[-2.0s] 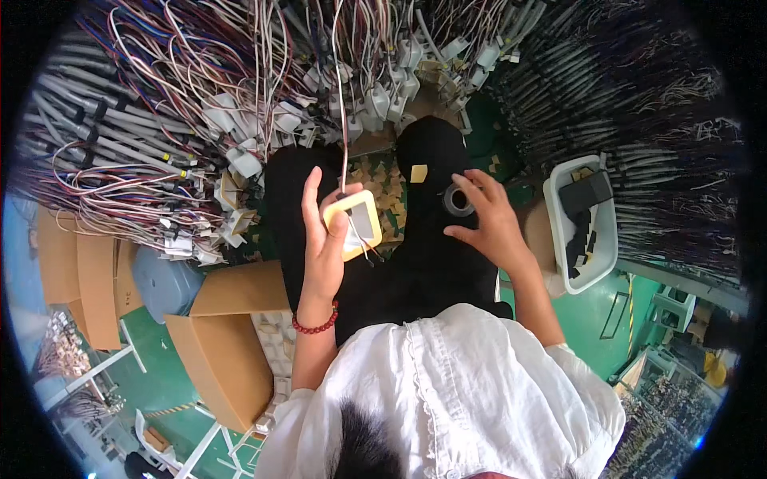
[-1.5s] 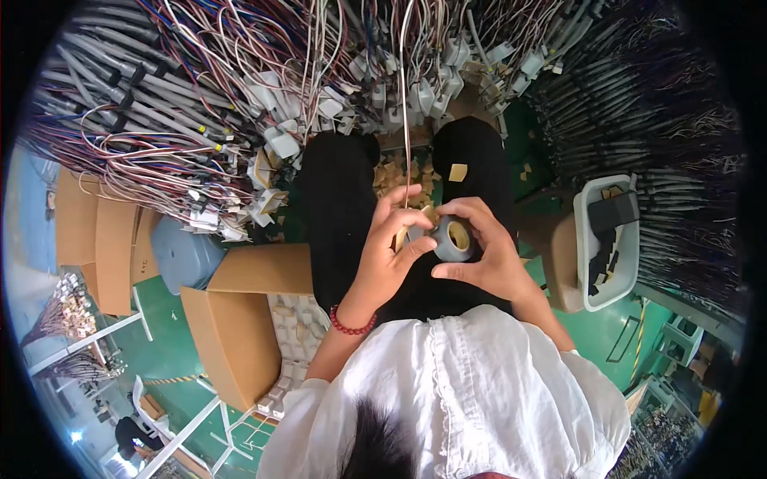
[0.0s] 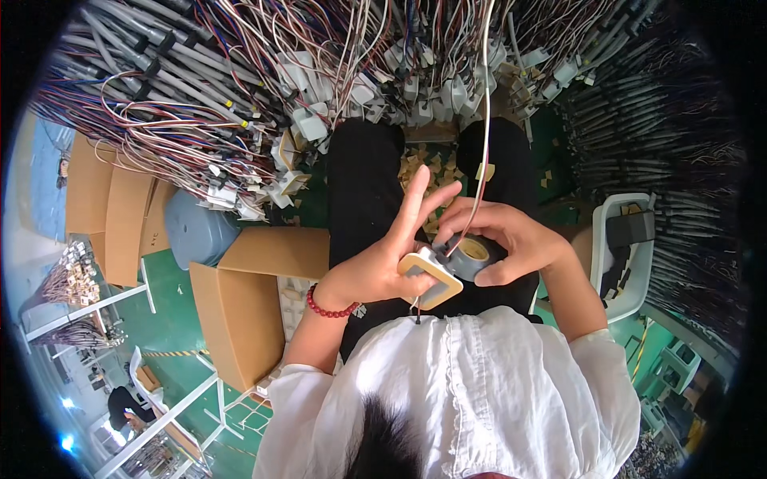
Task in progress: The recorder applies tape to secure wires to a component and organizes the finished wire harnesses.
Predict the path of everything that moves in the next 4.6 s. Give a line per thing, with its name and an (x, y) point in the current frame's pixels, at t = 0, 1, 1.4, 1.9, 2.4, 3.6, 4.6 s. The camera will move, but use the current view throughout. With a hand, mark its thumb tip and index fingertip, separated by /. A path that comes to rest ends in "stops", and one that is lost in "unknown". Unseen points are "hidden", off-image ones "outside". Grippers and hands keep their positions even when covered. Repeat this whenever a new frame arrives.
white wired housing with yellow foam rim: (429, 278) (417, 270) (416, 276) (419, 247) (418, 262) (415, 265) (414, 288)
gray tape roll: (469, 256) (462, 255) (486, 289) (473, 255) (439, 218) (433, 230) (442, 247)
left hand: (441, 285)/(416, 163) (424, 264)/(420, 243) (432, 263)/(420, 240) (407, 249)/(404, 264) (405, 252)/(396, 258) (395, 258)/(387, 268) (414, 270)/(396, 266)
right hand: (482, 284)/(441, 241) (472, 287)/(443, 234) (503, 316)/(459, 272) (488, 231)/(453, 251) (480, 243)/(469, 216) (460, 266)/(441, 255) (453, 273)/(428, 223)

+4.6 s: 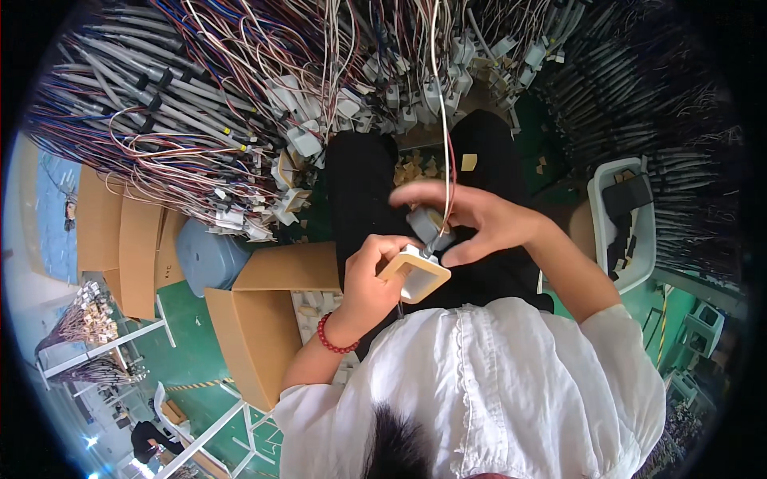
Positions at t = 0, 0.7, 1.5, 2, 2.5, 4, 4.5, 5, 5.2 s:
white wired housing with yellow foam rim: (415, 274) (403, 266) (409, 262) (397, 221) hidden hidden hidden hidden hidden
gray tape roll: (430, 226) (429, 216) (425, 206) hidden hidden hidden hidden hidden hidden
left hand: (412, 257)/(394, 255) (414, 260)/(422, 246) (419, 253)/(427, 233) (382, 220)/(401, 202) (421, 204)/(418, 200) (366, 166)/(352, 145) unknown
right hand: (445, 251)/(416, 209) (443, 248)/(406, 182) (446, 242)/(401, 190) (423, 211)/(419, 203) (436, 203)/(438, 210) (597, 228)/(596, 231) (595, 239)/(598, 237) (597, 242)/(600, 244) (606, 217)/(608, 221)

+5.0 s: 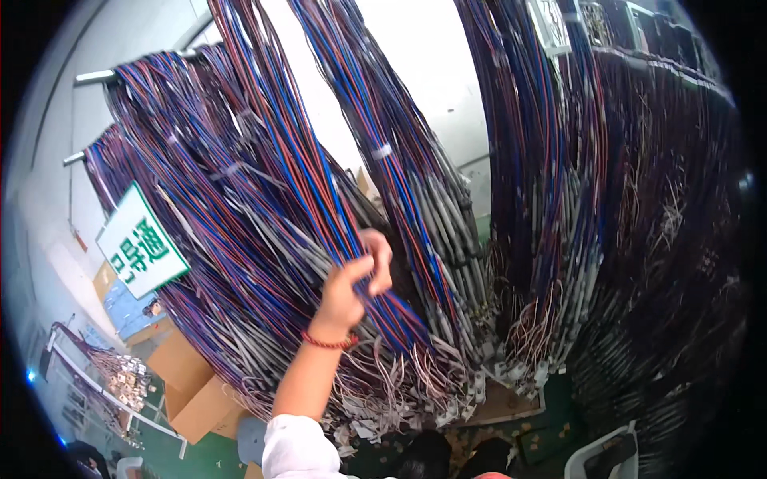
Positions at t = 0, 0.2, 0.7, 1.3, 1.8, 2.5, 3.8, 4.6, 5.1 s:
thick bundle of blue and red wire harnesses: (336, 228) (337, 226) (261, 241) (261, 241) (261, 241) (261, 241) (187, 291) (204, 277) (215, 279)
thin tied bundle of blue and red wire harnesses: (585, 180) (585, 180) (568, 138) (615, 61) (384, 182) (272, 170) hidden hidden hidden
left hand: (367, 254)/(378, 251) (383, 249)/(393, 263) (368, 215)/(295, 185) outside unknown
right hand: outside (596, 472)/(599, 474) outside unknown

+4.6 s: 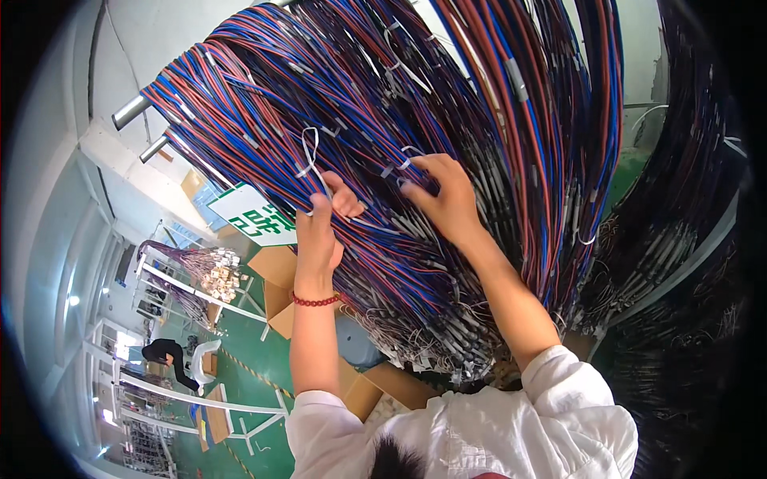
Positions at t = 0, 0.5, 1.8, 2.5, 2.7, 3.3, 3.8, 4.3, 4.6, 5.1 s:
thick bundle of blue and red wire harnesses: (336, 216) (348, 219) (418, 152) (390, 144) (350, 164) (368, 230) (256, 210) (286, 267) (368, 326) outside
left hand: (325, 191)/(339, 182) (343, 193)/(356, 171) (341, 205)/(260, 180) (347, 195)/(340, 182) (280, 236)/(276, 222) (311, 420)/(295, 388) (215, 465)/(191, 433) outside unknown
right hand: (410, 188)/(419, 164) (427, 198)/(425, 168) (387, 177)/(386, 145) (370, 186)/(367, 168) (319, 218)/(313, 193) (325, 386)/(301, 344) (240, 378)/(206, 323) outside/(175, 414) unknown

